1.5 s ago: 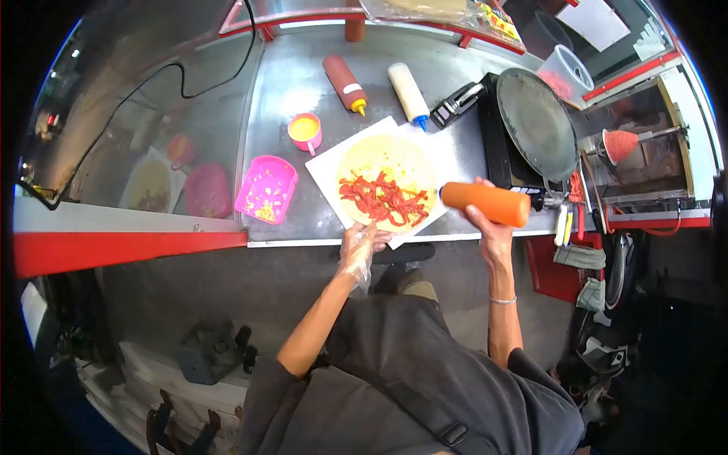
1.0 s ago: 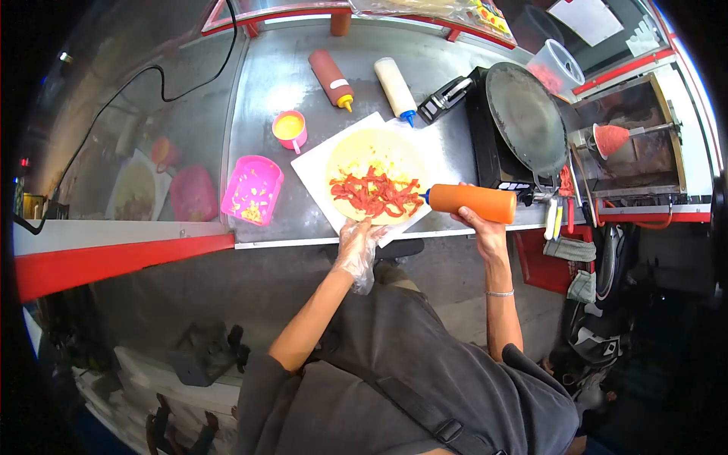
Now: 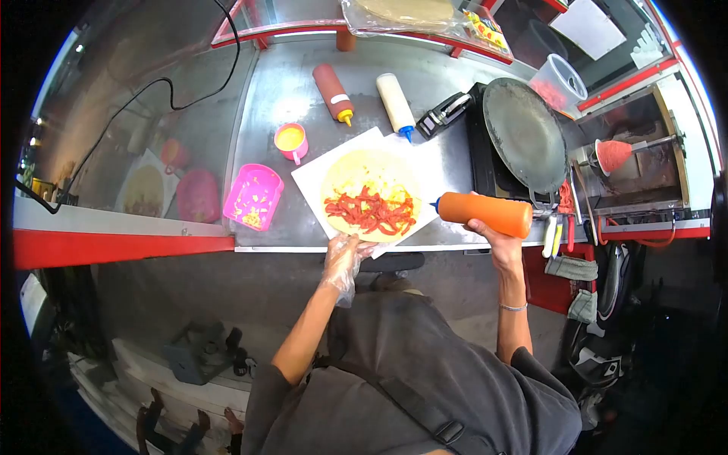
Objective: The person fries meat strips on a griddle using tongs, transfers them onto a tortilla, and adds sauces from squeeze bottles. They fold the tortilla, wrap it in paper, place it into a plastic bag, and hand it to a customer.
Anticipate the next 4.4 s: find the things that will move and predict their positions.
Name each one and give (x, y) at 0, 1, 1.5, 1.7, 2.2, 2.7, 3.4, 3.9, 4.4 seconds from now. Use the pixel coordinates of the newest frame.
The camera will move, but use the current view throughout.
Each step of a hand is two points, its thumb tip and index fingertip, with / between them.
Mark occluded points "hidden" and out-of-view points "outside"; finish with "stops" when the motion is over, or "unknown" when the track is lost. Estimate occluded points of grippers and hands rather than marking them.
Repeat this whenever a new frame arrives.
orange squeeze bottle with blue cap: (485, 213) (465, 192) (447, 213) (449, 215) (428, 220) (421, 201) (384, 185) (406, 204) (425, 164)
left hand: (356, 233)/(360, 229) (350, 233)/(355, 226) (353, 235)/(359, 229) (357, 238)/(362, 234) (339, 237)/(344, 234) (337, 235)/(340, 231) (340, 241)/(343, 236) stops
right hand: (468, 223)/(476, 205) (442, 201)/(457, 170) (429, 221)/(439, 202) (433, 223)/(441, 203) (413, 230)/(417, 207) (401, 213)/(410, 196) (364, 200)/(376, 181) (390, 213)/(398, 197) (407, 174)/(421, 147)

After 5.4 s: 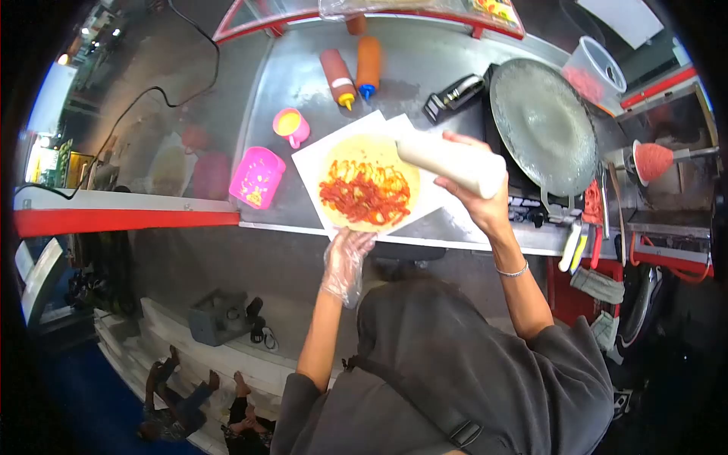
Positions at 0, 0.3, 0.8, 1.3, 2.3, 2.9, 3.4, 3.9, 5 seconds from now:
white squeeze bottle with blue cap: (452, 163) (460, 204) (467, 201) (451, 191) (382, 165) (360, 152) (407, 153) (447, 169) (363, 114)
left hand: (344, 226)/(359, 221) (343, 226)/(360, 220) (342, 227)/(357, 223) (325, 223)/(341, 221) (314, 225)/(334, 223) (318, 227)/(335, 223) (328, 234)/(342, 228) (339, 237)/(347, 231) (318, 223)/(329, 218)
right hand: (433, 181)/(446, 145) (449, 217)/(455, 193) (453, 211)/(465, 188) (436, 199)/(450, 178) (364, 177)/(382, 156) (345, 168)/(361, 143) (395, 167)/(405, 150) (431, 184)/(443, 162) (359, 120)/(368, 106)

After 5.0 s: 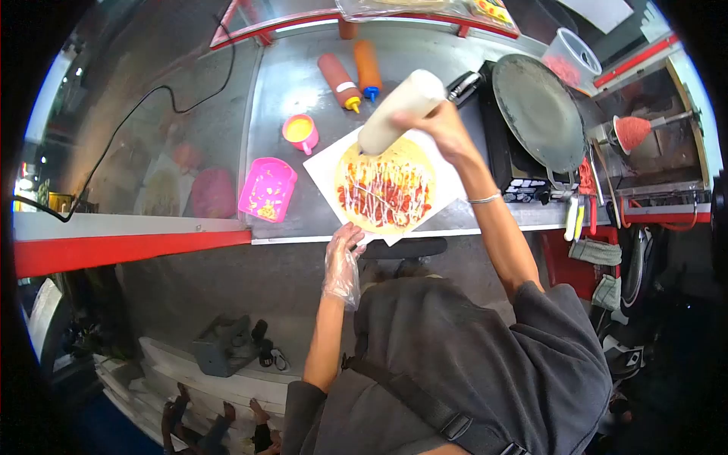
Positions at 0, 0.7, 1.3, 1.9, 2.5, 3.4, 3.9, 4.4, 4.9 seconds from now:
white squeeze bottle with blue cap: (399, 111) (388, 74) (404, 75) stops
tortilla with meat filling: (384, 184) (384, 184) (388, 184) (390, 169) (388, 170) (393, 184) (392, 182) (394, 187) (392, 198)
left hand: (344, 229)/(350, 222) (342, 200)/(339, 185) (350, 203)/(350, 184) (357, 180)/(338, 185) (368, 199)/(379, 184) (376, 197)/(386, 186) (377, 201)/(390, 184) (381, 195)/(404, 182) (374, 213)/(397, 202)
right hand: (396, 118)/(397, 105) (387, 79)/(417, 63) (473, 179)/(481, 170) (473, 180)/(472, 174) (377, 124)/(396, 116) (394, 161)/(398, 158) (395, 130)/(400, 118) (370, 147)/(381, 147) (396, 234)/(398, 209)

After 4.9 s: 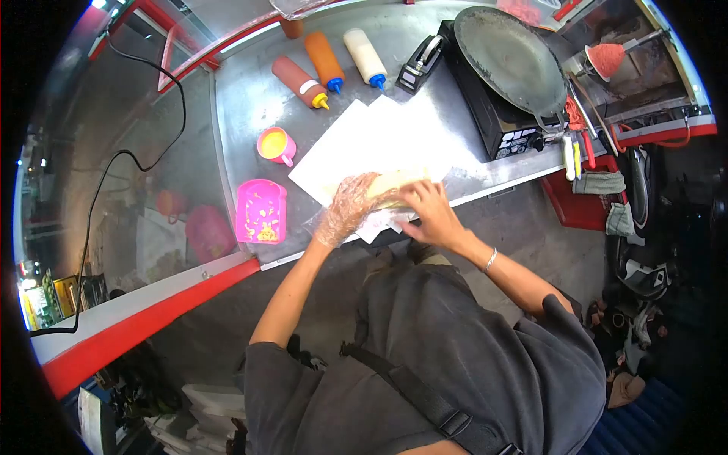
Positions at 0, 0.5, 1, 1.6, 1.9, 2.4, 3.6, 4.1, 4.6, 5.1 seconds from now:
white wrapping paper with red print: (369, 168) (372, 170) (371, 170) (369, 171) (369, 171) (373, 169) (378, 169) (376, 171) (378, 181) (379, 167)
left hand: (374, 206)/(393, 189) (376, 212)/(395, 196) (385, 217)/(398, 196) (347, 227)/(369, 198) (354, 225)/(369, 196) (377, 221)/(393, 199) (370, 172)/(357, 174) (367, 169)/(355, 154) (372, 194)/(370, 173) (391, 180)/(370, 161)
right hand: (401, 221)/(397, 196) (401, 238)/(402, 233) (400, 209)/(403, 204) (376, 230)/(377, 224) (374, 222)/(380, 217) (392, 227)/(395, 214) (380, 171)/(383, 162) (379, 171)/(381, 160) (391, 191)/(387, 170) (386, 159)/(387, 155)

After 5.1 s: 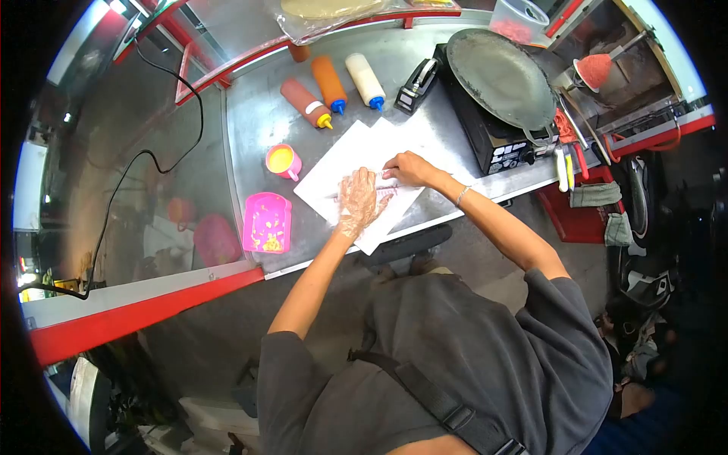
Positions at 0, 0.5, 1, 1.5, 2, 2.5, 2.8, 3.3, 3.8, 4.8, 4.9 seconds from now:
white wrapping paper with red print: (379, 184) (382, 179) (380, 181) (357, 185) (370, 201) (379, 209) (379, 212) (374, 207) (372, 188) (366, 187) (366, 182)
left hand: (390, 196)/(370, 178) (393, 189)/(373, 172) (394, 187)/(374, 172) (347, 202)/(322, 180) (329, 191)/(338, 187) (349, 219)/(336, 202) (359, 226)/(354, 203) (355, 225)/(357, 201) (349, 195)/(344, 195) (343, 208)/(337, 204) (347, 203)/(336, 192)
right hand: (385, 176)/(386, 172) (387, 156)/(392, 155) (364, 162)/(374, 154) (384, 186)/(364, 172) (405, 203)/(378, 193) (406, 206)/(380, 198) (404, 205)/(377, 200) (390, 210)/(367, 203) (366, 186)/(368, 181) (381, 184)/(373, 176) (380, 177)/(372, 171)

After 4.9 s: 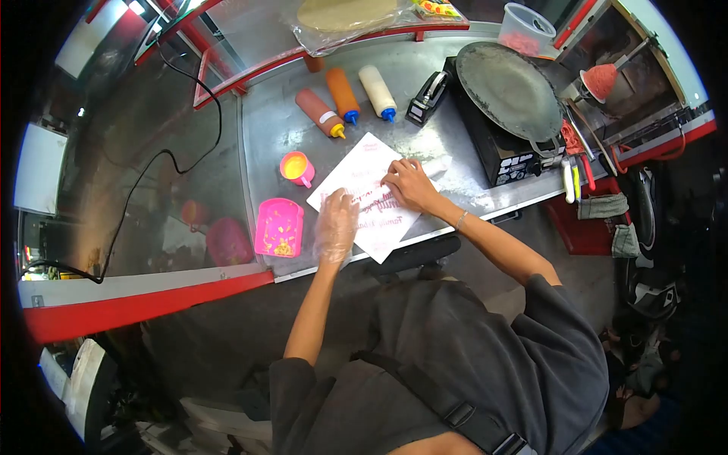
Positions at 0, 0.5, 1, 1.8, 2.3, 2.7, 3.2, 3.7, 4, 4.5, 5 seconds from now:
white wrapping paper with red print: (377, 191) (390, 181) (403, 212) (373, 175) (432, 164) (374, 193) (364, 209) (336, 177) (385, 159) (385, 163) (413, 167)
left hand: (357, 211)/(347, 199) (383, 201)/(367, 174) (382, 230)/(381, 214) (350, 214)/(343, 195) (405, 196)/(403, 174) (389, 220)/(381, 210) (362, 228)/(372, 214) (363, 186)/(354, 171) (373, 191)/(367, 153) (361, 189)/(365, 155) (419, 196)/(427, 194)
right hand: (390, 187)/(383, 180) (383, 180)/(382, 176) (420, 105)/(425, 105) (413, 173)/(415, 163) (412, 188)/(436, 177) (421, 121)/(434, 119) (410, 107)/(411, 110) (425, 150)/(425, 151) (404, 175)/(411, 166) (378, 172)/(406, 170) (423, 181)/(410, 150)

